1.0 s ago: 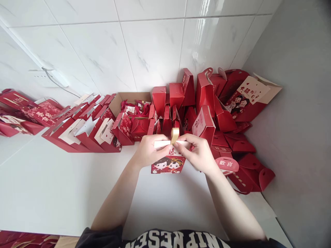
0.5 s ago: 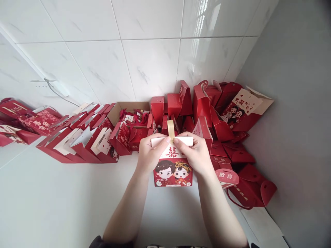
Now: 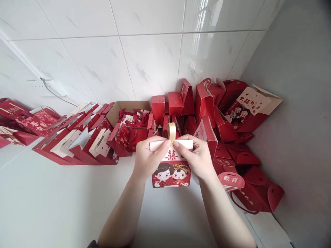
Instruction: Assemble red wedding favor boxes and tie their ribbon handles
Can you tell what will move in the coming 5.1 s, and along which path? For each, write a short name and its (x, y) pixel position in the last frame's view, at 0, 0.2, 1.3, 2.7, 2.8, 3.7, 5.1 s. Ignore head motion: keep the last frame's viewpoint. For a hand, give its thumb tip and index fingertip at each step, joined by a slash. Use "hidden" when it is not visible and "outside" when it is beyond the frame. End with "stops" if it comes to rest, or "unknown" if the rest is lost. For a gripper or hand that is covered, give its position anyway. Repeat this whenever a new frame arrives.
red cartoon-couple favor box with gold ribbon handle: (171, 165) (171, 164) (173, 160) (166, 172) (165, 171) (165, 172) (169, 199)
left hand: (169, 142)/(170, 146) (170, 145)/(169, 145) (171, 149)/(171, 145) (163, 150)/(166, 150) (162, 151)/(165, 151) (162, 151)/(165, 152) (173, 168)/(170, 164)
right hand: (175, 143)/(175, 146) (174, 143)/(175, 146) (175, 147)/(176, 145) (170, 148)/(172, 157) (169, 148)/(172, 156) (172, 153)/(173, 157) (178, 168)/(177, 167)

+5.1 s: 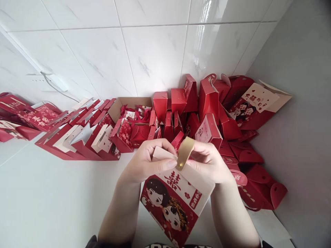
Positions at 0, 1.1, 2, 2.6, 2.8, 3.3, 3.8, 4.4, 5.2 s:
red cartoon-couple favor box with gold ribbon handle: (173, 195) (173, 180) (178, 163) (180, 161) (180, 161) (179, 151) (177, 160) stops
left hand: (177, 164)/(174, 160) (171, 148)/(171, 154) (173, 152)/(175, 152) (172, 149)/(174, 148) (173, 149)/(174, 150) (172, 146)/(175, 145) (173, 148)/(176, 149) (176, 146)/(178, 147) (175, 145)/(178, 144)
right hand: (182, 165)/(181, 163) (185, 144)/(177, 149) (179, 147)/(182, 149) (179, 151)/(182, 147) (179, 151)/(182, 147) (179, 148)/(184, 134) (182, 148)/(183, 147) (181, 147)/(179, 143) (182, 143)/(177, 141)

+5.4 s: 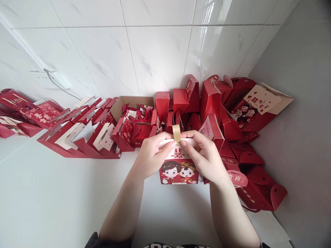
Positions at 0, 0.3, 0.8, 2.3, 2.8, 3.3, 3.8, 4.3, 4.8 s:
red cartoon-couple favor box with gold ribbon handle: (178, 163) (179, 164) (177, 163) (181, 171) (181, 169) (180, 162) (177, 163) (178, 167) (174, 168)
left hand: (176, 143)/(178, 146) (174, 141)/(177, 145) (173, 140)/(174, 144) (183, 149)/(180, 147) (183, 150)/(177, 151) (177, 138)/(175, 144) (178, 141)/(173, 147) (173, 133)/(172, 143) (175, 136)/(169, 149)
right hand: (183, 143)/(179, 140) (184, 141)/(178, 138) (177, 143)/(179, 140) (193, 135)/(184, 126) (193, 133)/(183, 127) (181, 138)/(181, 139) (180, 142)/(180, 142) (187, 133)/(185, 147) (182, 144)/(177, 143)

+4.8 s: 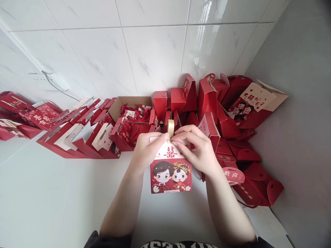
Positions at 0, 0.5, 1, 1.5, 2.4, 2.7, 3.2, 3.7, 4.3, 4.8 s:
red cartoon-couple favor box with gold ribbon handle: (171, 166) (171, 165) (174, 159) (177, 160) (175, 161) (173, 163) (171, 177) (174, 183) (178, 180) (183, 184)
left hand: (171, 134)/(165, 148) (172, 135)/(168, 148) (175, 141)/(173, 142) (172, 138)/(168, 149) (173, 141)/(170, 144) (167, 135)/(168, 141) (176, 144)/(174, 149) (184, 166)/(176, 167) (185, 162)/(182, 159) (185, 167)/(185, 156)
right hand: (178, 142)/(174, 141) (178, 142)/(174, 141) (181, 139)/(182, 136) (182, 136)/(182, 133) (179, 138)/(180, 130) (190, 132)/(182, 130) (187, 136)/(185, 142) (187, 145)/(183, 147) (187, 139)/(183, 142) (197, 136)/(188, 141)

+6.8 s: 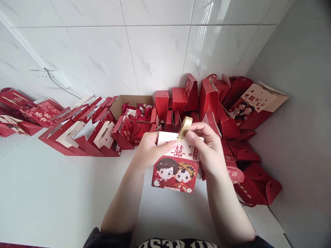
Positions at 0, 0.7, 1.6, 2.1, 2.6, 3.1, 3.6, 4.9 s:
red cartoon-couple favor box with gold ribbon handle: (176, 163) (175, 168) (175, 164) (170, 149) (156, 139) (163, 120) (157, 126) (160, 149)
left hand: (180, 143)/(178, 142) (181, 147)/(177, 148) (180, 146)/(175, 148) (162, 125)/(164, 125) (142, 115)/(145, 116) (168, 133)/(164, 113) (132, 123)/(144, 120) (145, 124)/(149, 125)
right hand: (189, 133)/(188, 130) (193, 132)/(184, 127) (185, 139)/(187, 134) (194, 130)/(174, 130) (177, 155)/(168, 136) (165, 147)/(173, 121) (188, 145)/(189, 134) (171, 146)/(168, 141)

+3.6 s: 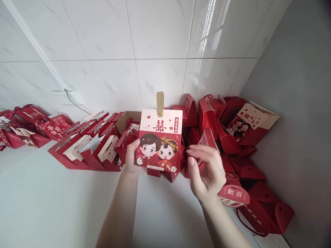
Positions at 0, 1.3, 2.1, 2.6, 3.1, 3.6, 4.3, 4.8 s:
red cartoon-couple favor box with gold ribbon handle: (160, 141) (163, 164) (152, 164) (154, 173) (156, 175) (160, 172) (164, 171) (173, 163)
left hand: (138, 138)/(149, 135) (149, 139)/(152, 140) (144, 139)/(142, 143) (152, 142)/(150, 146) (153, 142)/(149, 147) (157, 141)/(154, 149) (158, 137)/(155, 134) (165, 142)/(165, 142)
right hand: (188, 161)/(189, 150) (173, 162)/(171, 156) unknown

